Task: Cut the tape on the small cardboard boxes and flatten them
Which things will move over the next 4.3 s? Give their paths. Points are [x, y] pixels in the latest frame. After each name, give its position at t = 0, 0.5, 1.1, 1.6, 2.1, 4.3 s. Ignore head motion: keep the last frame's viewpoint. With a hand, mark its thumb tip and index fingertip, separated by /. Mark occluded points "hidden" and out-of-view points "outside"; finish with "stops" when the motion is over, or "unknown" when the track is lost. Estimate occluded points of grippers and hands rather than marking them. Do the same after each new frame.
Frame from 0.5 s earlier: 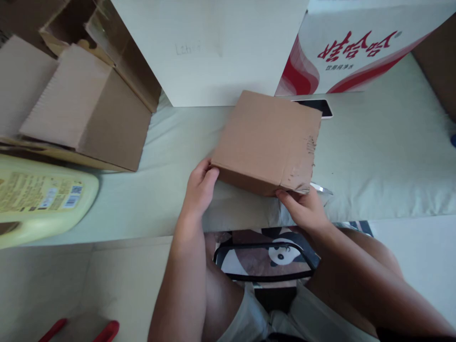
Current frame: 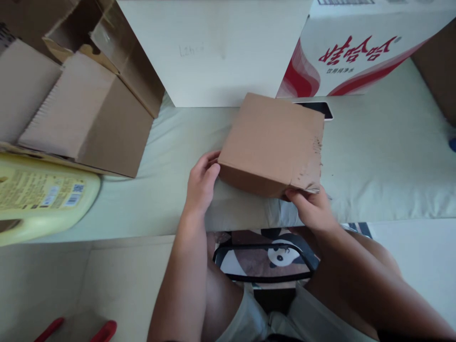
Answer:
small brown cardboard box: [272, 145] [294, 145] [324, 157] [313, 154] [308, 144] [260, 155]
left hand: [218, 164]/[223, 154] [225, 157]/[240, 151] [255, 171]/[248, 152] [254, 187]/[247, 170] unknown
right hand: [284, 189]/[280, 185] [312, 176]/[303, 168] [342, 173]/[316, 164] [329, 171]/[314, 165] [324, 170]/[307, 164] [321, 166]/[315, 166]

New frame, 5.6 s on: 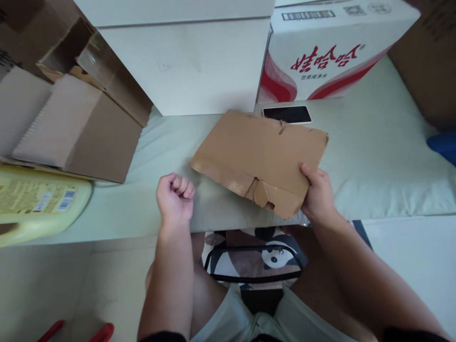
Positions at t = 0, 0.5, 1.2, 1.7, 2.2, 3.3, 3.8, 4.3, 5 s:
small brown cardboard box: [262, 161] [418, 120] [405, 61] stops
small brown cardboard box: [75, 131] [75, 131] [75, 131] [75, 131] [88, 139] [235, 186] [236, 184] [200, 142] [188, 198]
left hand: [176, 172]/[170, 193] [172, 176]/[166, 194] [166, 175]/[160, 195] [110, 196]/[108, 219] [93, 200]/[96, 224] [80, 199]/[154, 178] [171, 169]/[180, 162] [161, 159]/[181, 167] [92, 205]/[115, 166]
right hand: [301, 165]/[294, 168] [403, 197]/[407, 208] [347, 122]/[353, 117] [170, 139]/[166, 133] [49, 180]/[70, 186] [260, 209]/[253, 205] [278, 201]/[270, 174] [266, 209]/[256, 170] [240, 247]/[225, 233]

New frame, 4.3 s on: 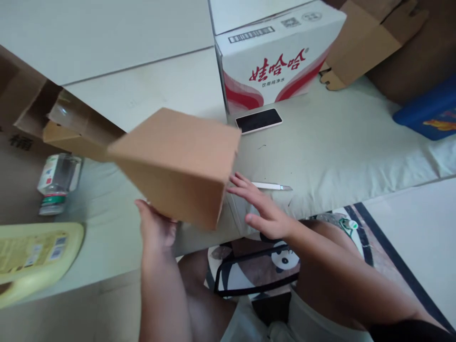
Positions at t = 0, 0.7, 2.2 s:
small brown cardboard box: [182, 163] [178, 222] [238, 219]
white utility knife: [269, 186] [269, 186] [223, 195]
left hand: [140, 192]/[165, 193] [70, 256]/[91, 211] [171, 217]/[162, 195]
right hand: [242, 221]/[226, 185] [222, 264]/[204, 255] [190, 211]/[190, 211]

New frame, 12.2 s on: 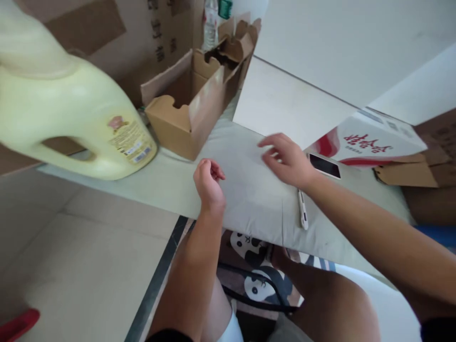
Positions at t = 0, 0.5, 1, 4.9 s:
small brown cardboard box: [187, 106] [208, 113] [287, 204] [271, 171]
left hand: [211, 161]/[216, 168] [173, 167]/[180, 173] [230, 164]/[253, 159] [266, 175]/[264, 164]
right hand: [262, 158]/[258, 150] [219, 128]/[217, 128] [317, 240]/[307, 218] unknown

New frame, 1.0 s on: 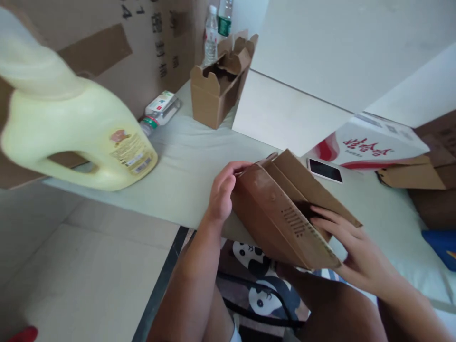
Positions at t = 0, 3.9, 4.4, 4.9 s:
small brown cardboard box: [289, 211] [271, 177] [272, 174] [278, 180]
left hand: [228, 173]/[251, 167] [265, 182]/[264, 171] [265, 182]/[264, 171] [274, 191]/[283, 180]

